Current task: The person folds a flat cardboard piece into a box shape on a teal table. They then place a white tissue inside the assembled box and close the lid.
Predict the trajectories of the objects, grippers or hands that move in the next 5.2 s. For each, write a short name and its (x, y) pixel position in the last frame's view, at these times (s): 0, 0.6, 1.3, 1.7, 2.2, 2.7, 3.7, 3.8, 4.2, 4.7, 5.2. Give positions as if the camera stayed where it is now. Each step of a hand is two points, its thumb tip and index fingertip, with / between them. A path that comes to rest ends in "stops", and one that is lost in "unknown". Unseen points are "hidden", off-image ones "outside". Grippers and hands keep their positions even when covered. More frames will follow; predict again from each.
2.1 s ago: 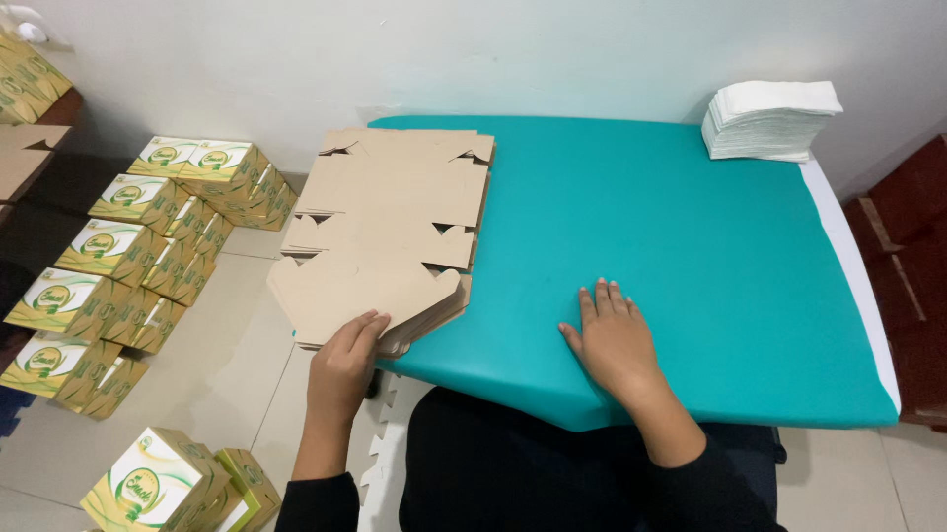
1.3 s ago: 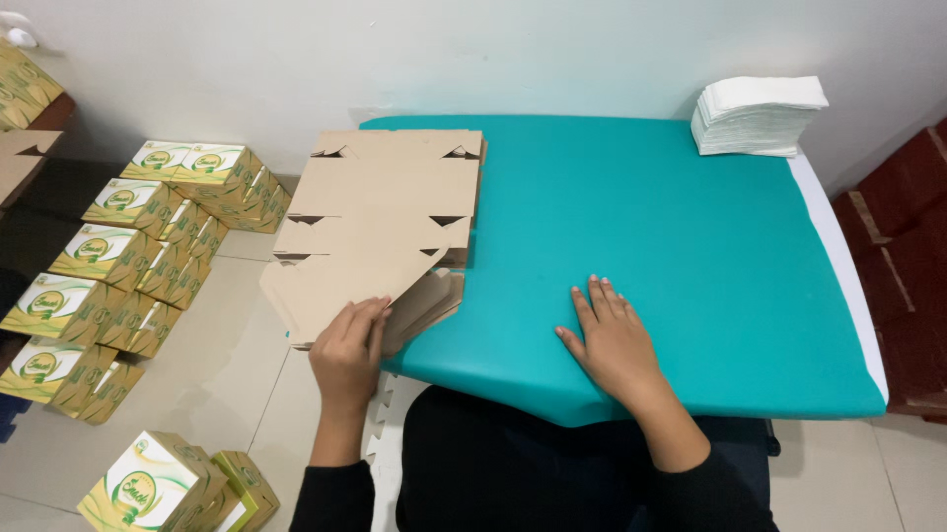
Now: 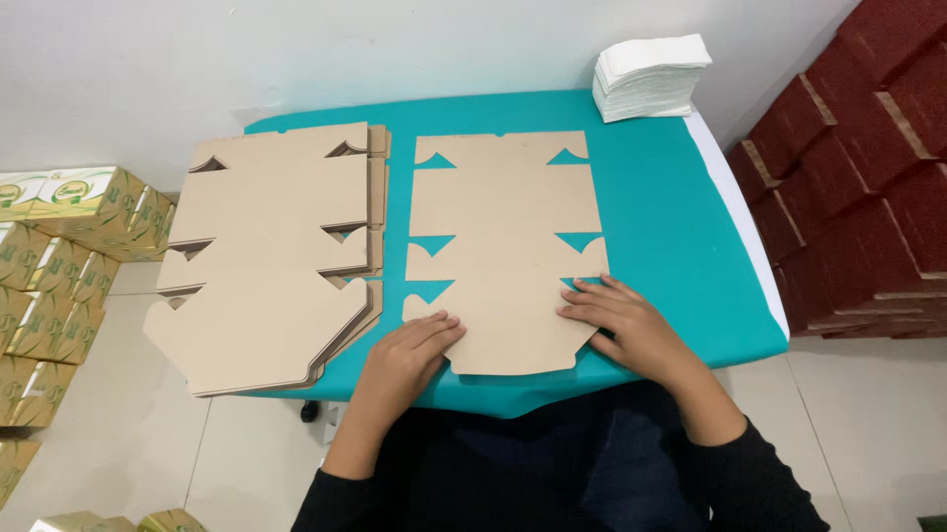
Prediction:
red and tan cardboard box blank: (503, 247) (498, 237) (502, 241) (503, 240) (503, 238) (511, 253) (524, 252) (524, 249) stops
left hand: (441, 345)/(464, 330) (454, 246)/(435, 220) (539, 356)/(510, 294) (505, 360)/(480, 304) (464, 335)/(420, 292) (456, 337)/(430, 285) (456, 281)/(435, 227) (466, 282)/(435, 226) (495, 289)/(504, 253) (550, 333)/(527, 278) (558, 340)/(525, 285)
right hand: (584, 333)/(562, 315) (564, 256)/(570, 248) (513, 329)/(509, 291) (563, 332)/(555, 296) (582, 316)/(609, 274) (592, 323)/(622, 271) (592, 246)/(619, 204) (587, 250)/(618, 199) (594, 261)/(593, 229) (593, 266)/(595, 249) (538, 316)/(523, 284)

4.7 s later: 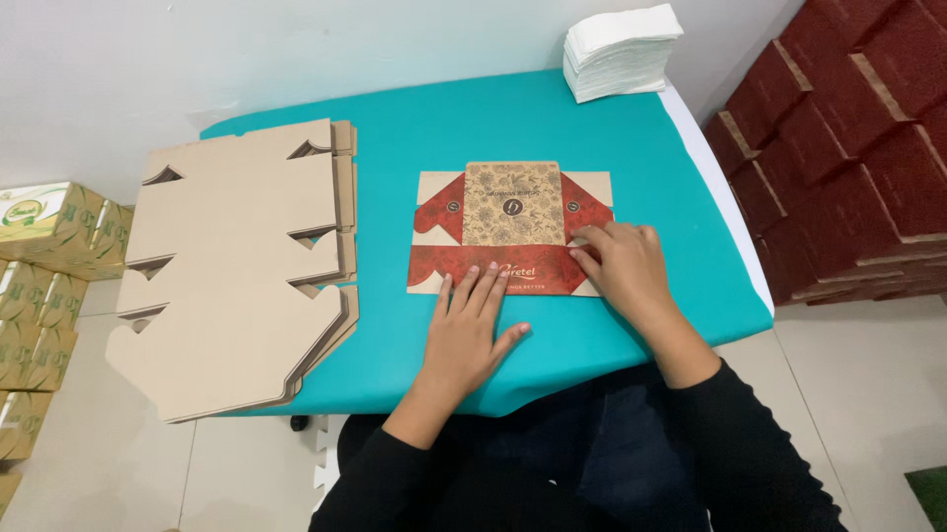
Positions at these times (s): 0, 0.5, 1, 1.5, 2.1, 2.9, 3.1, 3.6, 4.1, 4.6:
red and tan cardboard box blank: (512, 233) (504, 236) (505, 237) (508, 236) (503, 227) (522, 202) (529, 203) (496, 212) (500, 238) (499, 235)
left hand: (532, 328)/(506, 273) (541, 334)/(504, 280) (494, 350)/(466, 297) (461, 321)/(435, 294) (453, 315)/(434, 289) (485, 311)/(487, 281) (491, 298)/(498, 262) (436, 235)/(353, 204) (435, 301)/(367, 255) (522, 363)/(499, 306)
right hand: (573, 255)/(574, 237) (519, 312)/(502, 279) (583, 312)/(564, 284) (578, 303)/(588, 276) (574, 275)/(579, 260) (615, 199)/(621, 192) (622, 169)/(626, 161) (579, 182)/(588, 178) (549, 224)/(579, 212) (539, 216)/(579, 170)

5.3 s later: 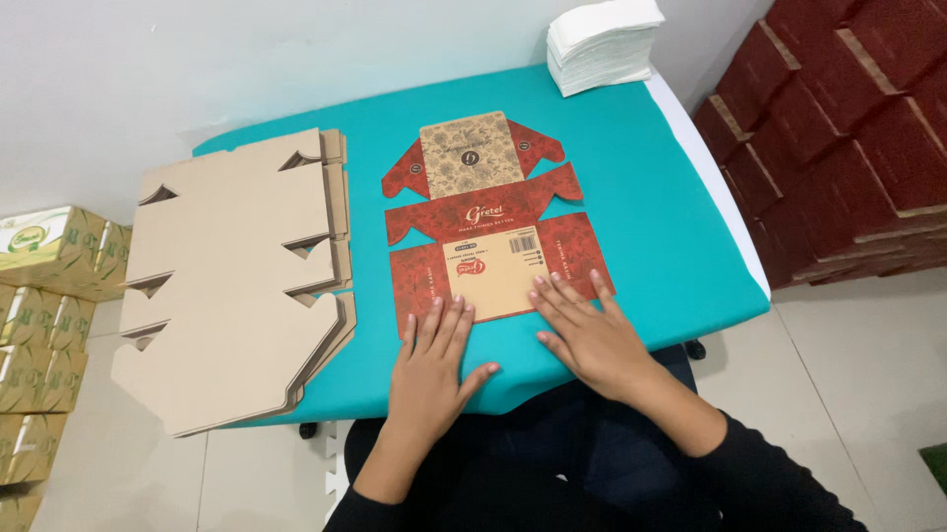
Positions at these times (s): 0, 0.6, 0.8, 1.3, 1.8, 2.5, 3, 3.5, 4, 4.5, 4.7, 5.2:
red and tan cardboard box blank: (487, 225) (484, 226) (485, 225) (476, 220) (499, 249) (514, 194) (476, 237) (487, 238) (496, 238) (491, 236) stops
left hand: (498, 367)/(470, 308) (442, 313)/(406, 278) (426, 275)/(379, 250) (393, 245)/(391, 228) (391, 249)/(391, 247) (336, 226)/(360, 200) (358, 273)/(322, 245) (376, 325)/(375, 273) (437, 360)/(418, 298) (431, 354)/(408, 294) (394, 304)/(396, 297) (438, 322)/(409, 293)
right hand: (537, 339)/(528, 297) (582, 312)/(567, 278) (595, 280)/(590, 250) (625, 250)/(609, 229) (590, 268)/(581, 219) (544, 248)/(536, 234) (512, 280)/(518, 238) (567, 271)/(566, 235) (548, 274)/(541, 234) (439, 337)/(438, 322) (430, 274)/(427, 277) (426, 290)/(412, 284)

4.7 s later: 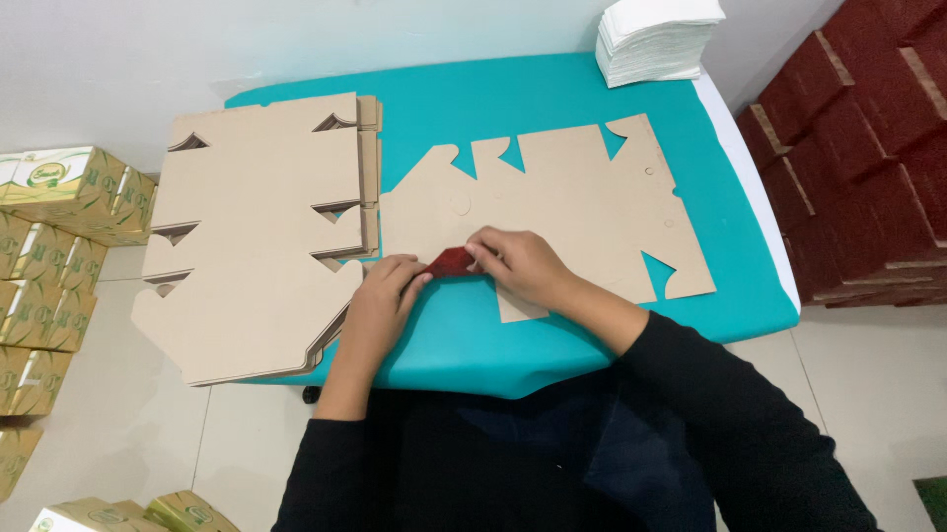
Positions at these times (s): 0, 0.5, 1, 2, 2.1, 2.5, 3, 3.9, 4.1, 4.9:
left hand: (429, 278)/(431, 271) (472, 300)/(445, 267) (478, 313)/(428, 278) (527, 310)/(506, 264) (531, 308)/(506, 267) (528, 304)/(502, 267) (496, 292)/(477, 271) (579, 290)/(570, 273) (568, 269)/(555, 264) (627, 309)/(587, 250)
right hand: (471, 251)/(467, 254) (462, 267)/(449, 259) (524, 281)/(499, 266) (527, 249)/(543, 256) (528, 253)/(534, 242) (550, 278)/(530, 266) (600, 310)/(592, 244) (616, 320)/(601, 236) (624, 276)/(618, 256) (605, 262)/(586, 244)

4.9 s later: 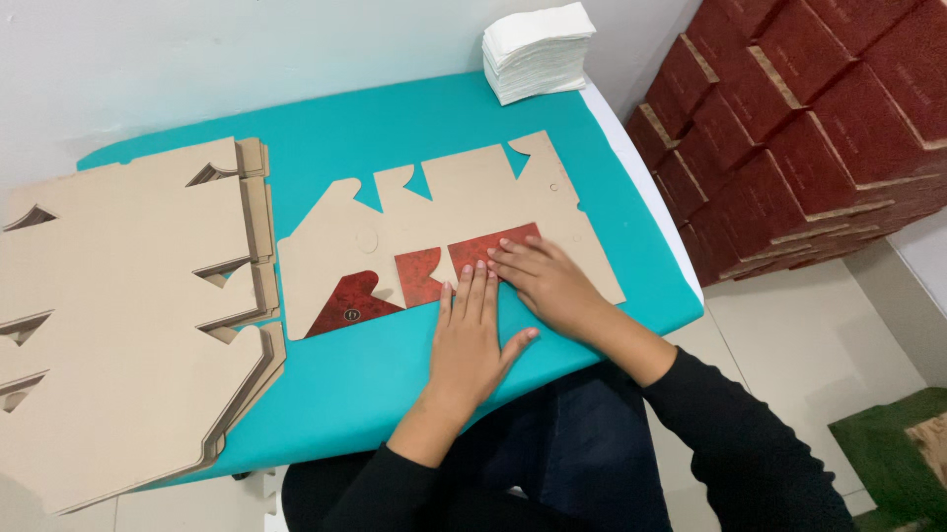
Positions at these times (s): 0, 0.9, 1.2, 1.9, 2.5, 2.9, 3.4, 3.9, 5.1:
red and tan cardboard box blank: (441, 232) (445, 233) (446, 231) (442, 233) (445, 230) (476, 224) (442, 228) (454, 261) (470, 250)
left hand: (539, 333)/(493, 277) (557, 317)/(533, 265) (558, 306)/(529, 262) (580, 302)/(561, 261) (581, 309)/(564, 267) (547, 327)/(500, 305) (413, 332)/(397, 298) (399, 351)/(366, 306) (350, 323)/(324, 300)
right hand: (515, 285)/(493, 269) (617, 261)/(601, 240) (612, 263)/(594, 250) (570, 253)/(596, 210) (603, 262)/(578, 244) (575, 328)/(550, 325) (517, 333)/(490, 315) (475, 339)/(466, 303) (380, 318)/(386, 311)

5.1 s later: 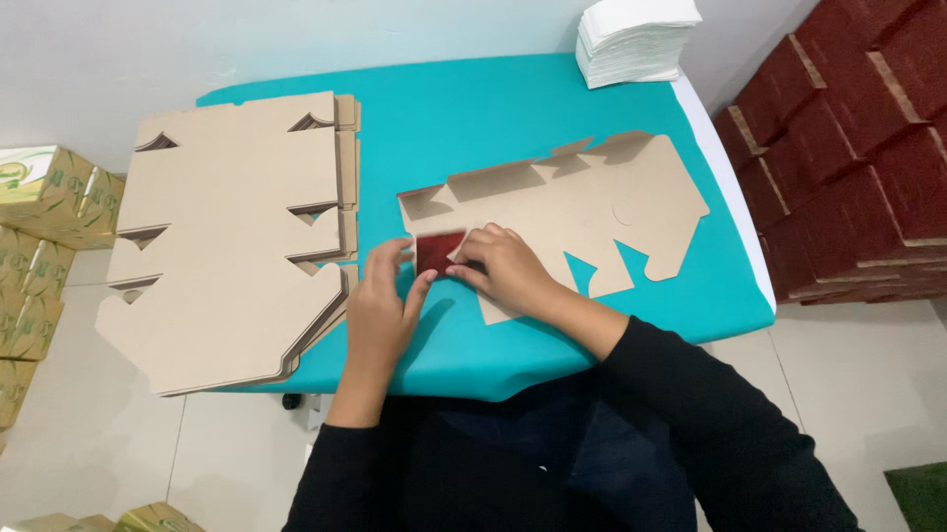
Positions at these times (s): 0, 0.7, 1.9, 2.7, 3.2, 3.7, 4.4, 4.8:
red and tan cardboard box blank: (550, 219) (547, 215) (529, 216) (534, 215) (541, 214) (543, 218) (521, 226) (523, 222)
left hand: (432, 269)/(411, 244) (475, 311)/(435, 269) (472, 303)/(456, 270) (449, 276)/(457, 266) (483, 294)/(472, 272) (490, 299)/(473, 267) (549, 337)/(509, 266) (570, 329)/(539, 252)
right hand: (453, 274)/(458, 268) (467, 283)/(461, 273) (528, 280)/(520, 269) (511, 270)/(495, 267) (540, 271)/(521, 266) (596, 288)/(589, 245) (562, 328)/(556, 287) (565, 229)/(560, 222)

